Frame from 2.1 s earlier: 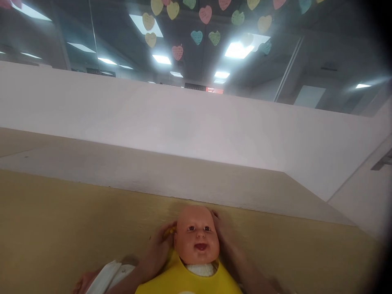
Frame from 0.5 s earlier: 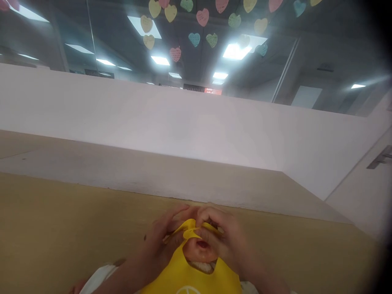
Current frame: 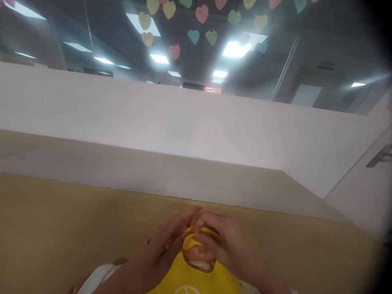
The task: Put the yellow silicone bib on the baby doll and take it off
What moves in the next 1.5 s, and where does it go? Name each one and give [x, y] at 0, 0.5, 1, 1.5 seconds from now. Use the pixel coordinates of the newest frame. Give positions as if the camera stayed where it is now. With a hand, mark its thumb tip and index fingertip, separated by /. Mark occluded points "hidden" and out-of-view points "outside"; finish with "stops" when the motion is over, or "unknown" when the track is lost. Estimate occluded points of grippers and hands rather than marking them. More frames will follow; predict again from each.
left hand: [184, 238]/[193, 211] [187, 244]/[194, 211] [189, 243]/[196, 215] [184, 245]/[188, 237]
right hand: [199, 236]/[197, 240] [200, 239]/[199, 242] [200, 239]/[197, 247] [204, 244]/[202, 249]

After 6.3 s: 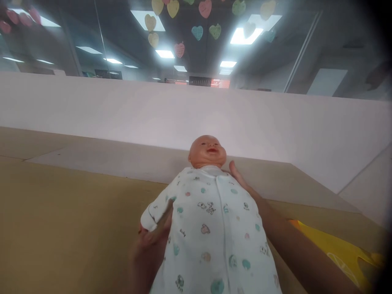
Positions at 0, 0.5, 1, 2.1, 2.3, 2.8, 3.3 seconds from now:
baby doll in white patterned pajamas: hidden [211, 204] [206, 189] [204, 199] [205, 199] [205, 202] [205, 203]

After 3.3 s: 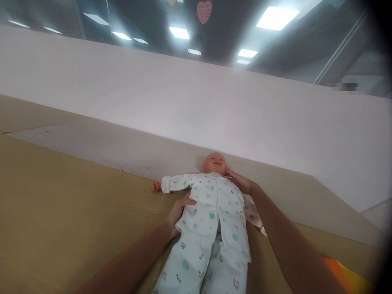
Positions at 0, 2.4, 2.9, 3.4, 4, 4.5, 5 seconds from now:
left hand: [196, 203]/[202, 189] [178, 235]/[180, 233] [180, 237]/[185, 228] [171, 237]/[180, 225] [178, 243]/[183, 235] [175, 241]/[180, 235] [174, 241]/[182, 236]

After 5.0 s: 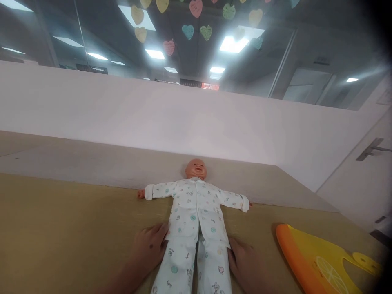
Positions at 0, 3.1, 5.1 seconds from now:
baby doll in white patterned pajamas: [196, 217] [186, 218] [187, 218]
left hand: [160, 238]/[168, 234] [156, 225]/[160, 215] unknown
right hand: [230, 247]/[227, 252] [219, 204]/[212, 206] [242, 198]/[244, 206]

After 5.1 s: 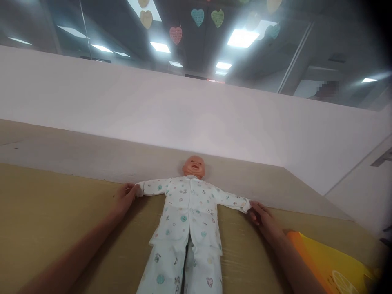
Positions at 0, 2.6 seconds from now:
right hand: [250, 201]/[251, 209] [254, 208]/[255, 208]

